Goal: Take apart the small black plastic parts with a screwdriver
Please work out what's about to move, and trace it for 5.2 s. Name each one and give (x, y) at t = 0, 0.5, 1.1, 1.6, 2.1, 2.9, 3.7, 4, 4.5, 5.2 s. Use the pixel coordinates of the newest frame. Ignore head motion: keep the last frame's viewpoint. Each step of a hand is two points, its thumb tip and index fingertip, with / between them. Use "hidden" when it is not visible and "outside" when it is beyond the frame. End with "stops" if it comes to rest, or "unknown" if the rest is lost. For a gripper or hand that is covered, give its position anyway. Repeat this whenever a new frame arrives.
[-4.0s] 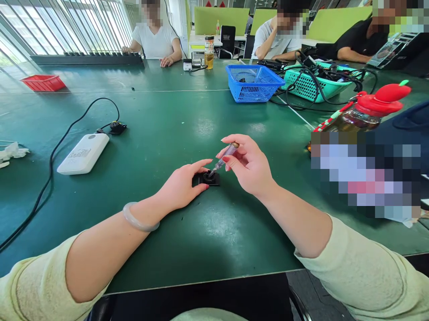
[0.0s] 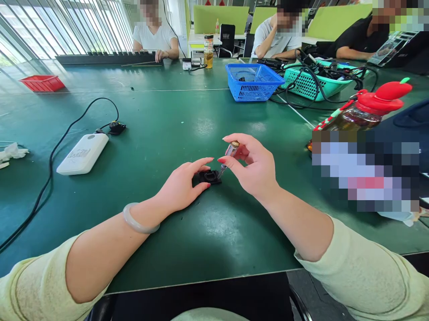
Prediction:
clear-handled screwdriver: (227, 158) (257, 133) (251, 146) (234, 157) (238, 158) (235, 159) stops
black rectangular plastic frame: (205, 179) (191, 160) (195, 178) (200, 184) (121, 165) (112, 168) (82, 186) stops
round black plastic housing: (211, 175) (207, 177) (207, 177) (203, 182) hidden hidden (96, 172) stops
small black insert with metal contacts: (236, 146) (236, 146) (236, 146) hidden hidden hidden (81, 166) stops
left hand: (207, 183)/(213, 160) (190, 165)/(193, 148) (207, 189)/(202, 164) (214, 188)/(214, 174) (139, 159)/(131, 164) (119, 165)/(122, 159) (80, 163)/(91, 159) (87, 167)/(96, 160) (88, 164)/(88, 160) (84, 163)/(90, 156)
right hand: (221, 156)/(222, 142) (262, 128)/(263, 123) (255, 131)/(256, 128) (237, 143)/(239, 142) (242, 142)/(240, 139) (239, 144)/(236, 142) stops

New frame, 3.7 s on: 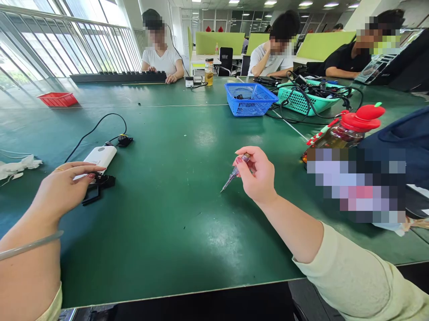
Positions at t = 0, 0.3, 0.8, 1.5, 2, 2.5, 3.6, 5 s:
black rectangular plastic frame: (92, 194) (92, 194) (92, 194) (92, 194) (92, 194) (92, 194) (111, 182) (126, 181)
round black plastic housing: (106, 181) (106, 181) (106, 181) (106, 181) (106, 181) (106, 181) (117, 179) (134, 180)
left hand: (93, 174)/(102, 169) (99, 177)/(106, 171) (99, 175)/(98, 170) (97, 174)/(101, 167) (106, 173)/(96, 178) (102, 175)/(88, 184) (107, 186)/(113, 170) (133, 184)/(132, 174)

